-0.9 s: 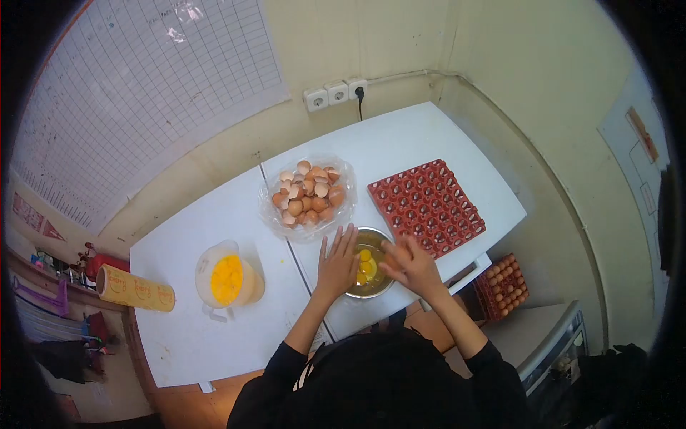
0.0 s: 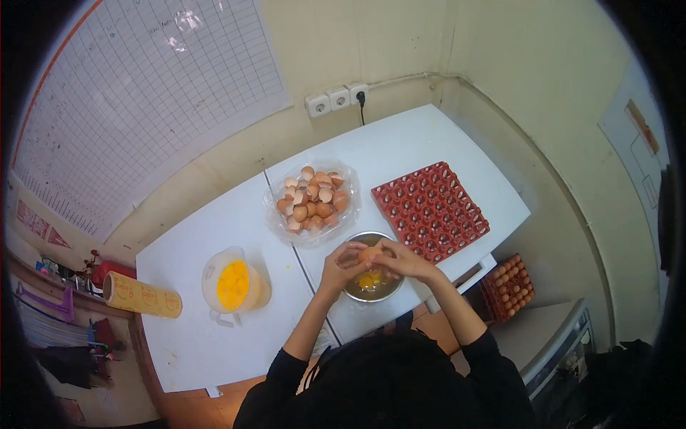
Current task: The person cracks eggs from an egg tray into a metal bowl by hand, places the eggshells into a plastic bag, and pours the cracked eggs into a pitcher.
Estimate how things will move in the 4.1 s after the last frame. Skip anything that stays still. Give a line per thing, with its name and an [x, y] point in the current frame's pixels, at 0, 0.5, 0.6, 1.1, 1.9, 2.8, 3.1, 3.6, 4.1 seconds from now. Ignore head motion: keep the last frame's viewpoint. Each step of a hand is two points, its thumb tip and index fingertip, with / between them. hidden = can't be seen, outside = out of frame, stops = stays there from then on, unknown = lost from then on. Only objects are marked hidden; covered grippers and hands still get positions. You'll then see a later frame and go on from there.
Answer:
brown egg: [370, 255] [376, 261] [377, 260] [383, 265] [379, 268] [382, 257] [384, 265] [382, 254] hidden
left hand: [370, 264]/[365, 246] [374, 269]/[372, 253] [376, 269]/[374, 253] [381, 272]/[379, 259] [379, 274]/[373, 259] [367, 272]/[380, 242] [362, 271]/[379, 245] [362, 274]/[369, 254] [303, 221]/[285, 201]
right hand: [371, 258]/[374, 259] [377, 269]/[377, 259] [376, 269]/[378, 258] [382, 274]/[383, 265] [383, 280]/[377, 256] [395, 269]/[383, 249] [393, 270]/[381, 253] [389, 262]/[385, 243] [346, 215]/[351, 192]

